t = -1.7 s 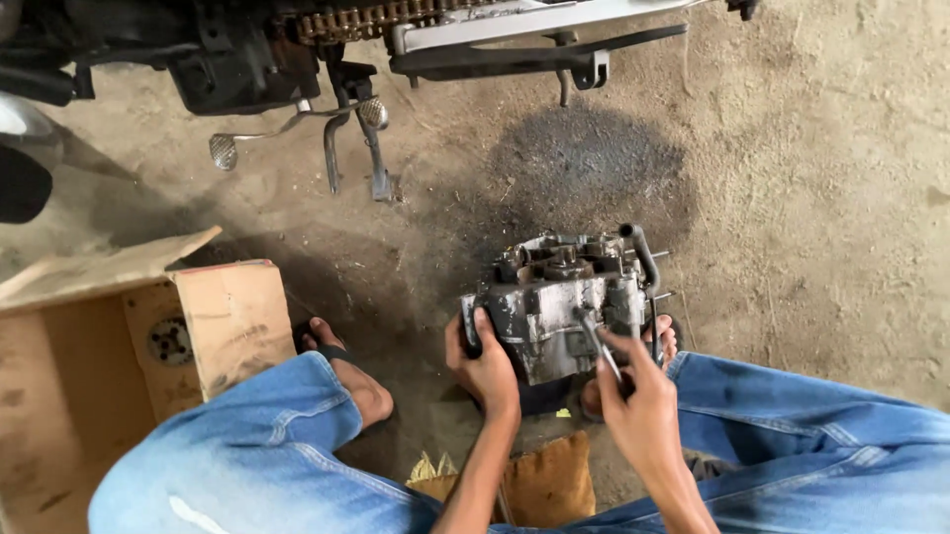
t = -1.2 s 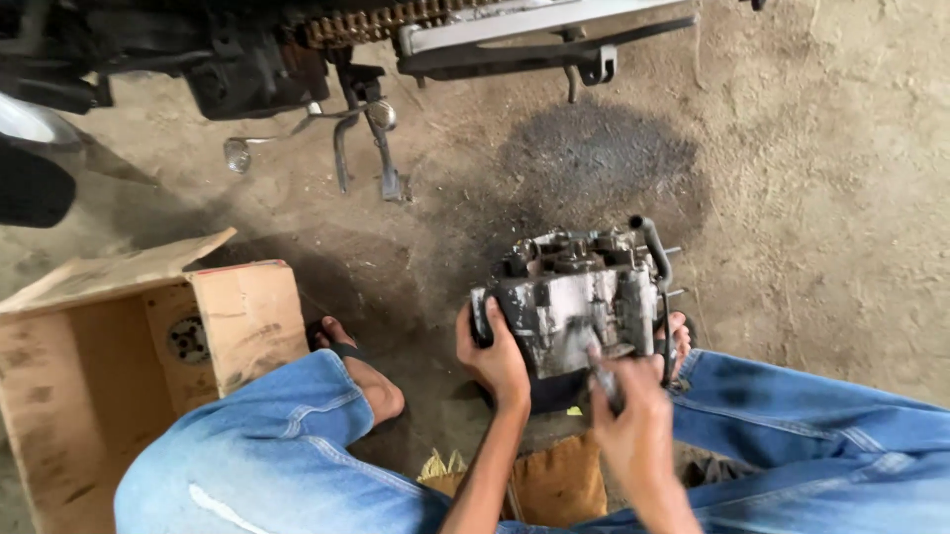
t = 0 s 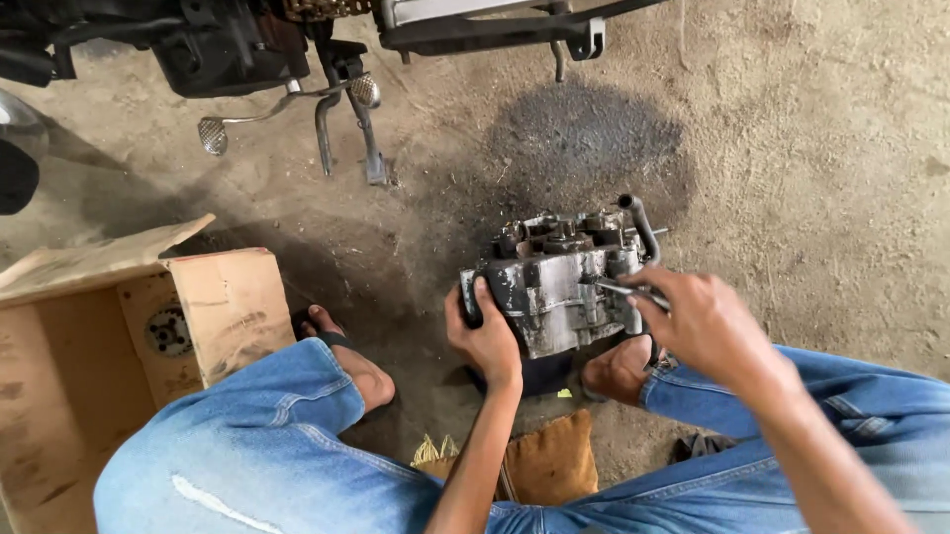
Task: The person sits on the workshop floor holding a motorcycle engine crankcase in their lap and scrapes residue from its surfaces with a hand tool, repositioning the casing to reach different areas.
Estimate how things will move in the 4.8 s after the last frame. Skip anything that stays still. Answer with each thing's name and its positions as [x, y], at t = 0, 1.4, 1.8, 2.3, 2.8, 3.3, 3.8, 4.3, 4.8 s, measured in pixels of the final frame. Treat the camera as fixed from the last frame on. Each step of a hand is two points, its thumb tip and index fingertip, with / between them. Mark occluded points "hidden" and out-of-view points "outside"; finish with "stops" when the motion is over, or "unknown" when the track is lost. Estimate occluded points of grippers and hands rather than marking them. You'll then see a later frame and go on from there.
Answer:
small metal scraping brush: [623, 291] [598, 272] [624, 287] [612, 267] [618, 263] [613, 290] [609, 280] [617, 291] [627, 294]
right hand: [629, 296]/[633, 281] [642, 266]/[593, 262] [646, 301]/[618, 282] [643, 296]/[609, 267] [641, 290]/[622, 268] [635, 304]/[606, 284] [632, 306]/[617, 283] [622, 300]/[616, 285] [619, 300]/[614, 280]

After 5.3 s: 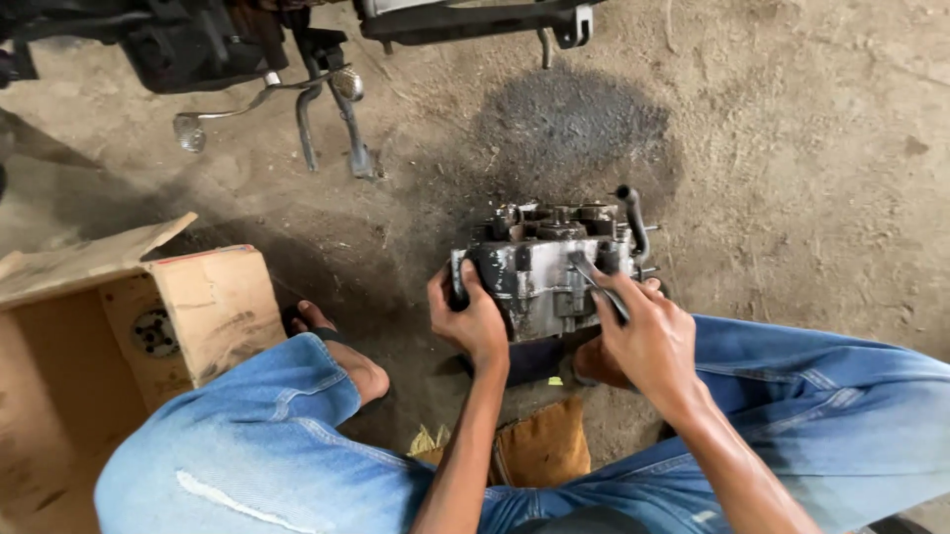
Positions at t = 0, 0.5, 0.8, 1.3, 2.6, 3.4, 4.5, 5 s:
small metal scraping brush: [600, 286] [600, 305] [592, 307] [578, 320] [585, 306] [582, 306] [576, 320] [572, 304]
right hand: [598, 296]/[600, 276] [593, 305]/[595, 289] [584, 299]/[589, 289] [572, 322]/[575, 309] [580, 307]/[588, 283] [579, 310]/[588, 279] [574, 327]/[578, 305] [570, 316]/[575, 281]

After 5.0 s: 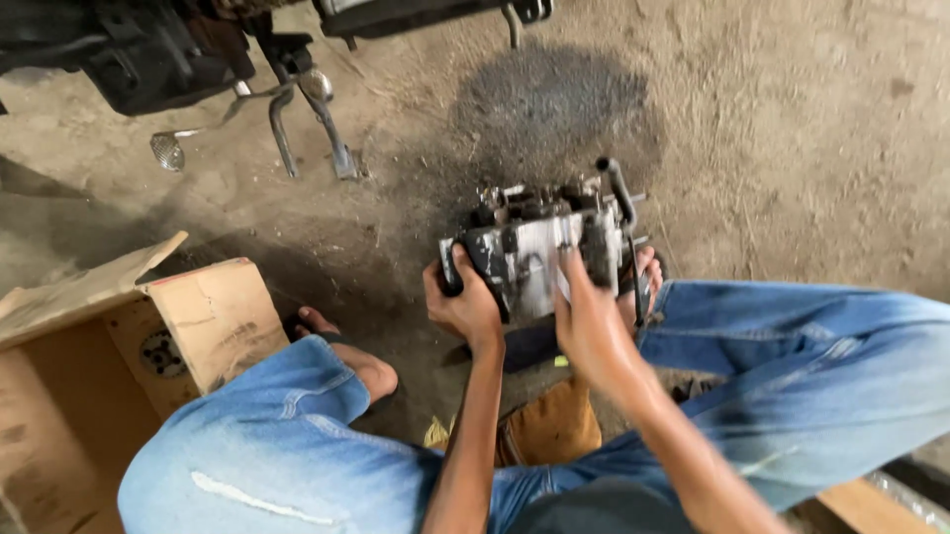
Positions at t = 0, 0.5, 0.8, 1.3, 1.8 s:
small metal scraping brush: [560, 279] [548, 256] [543, 255] [537, 266] [540, 250]
right hand: [559, 291]/[561, 256] [548, 268]/[558, 236] [547, 275]/[551, 240] [543, 285]/[544, 253] [548, 262]/[558, 228]

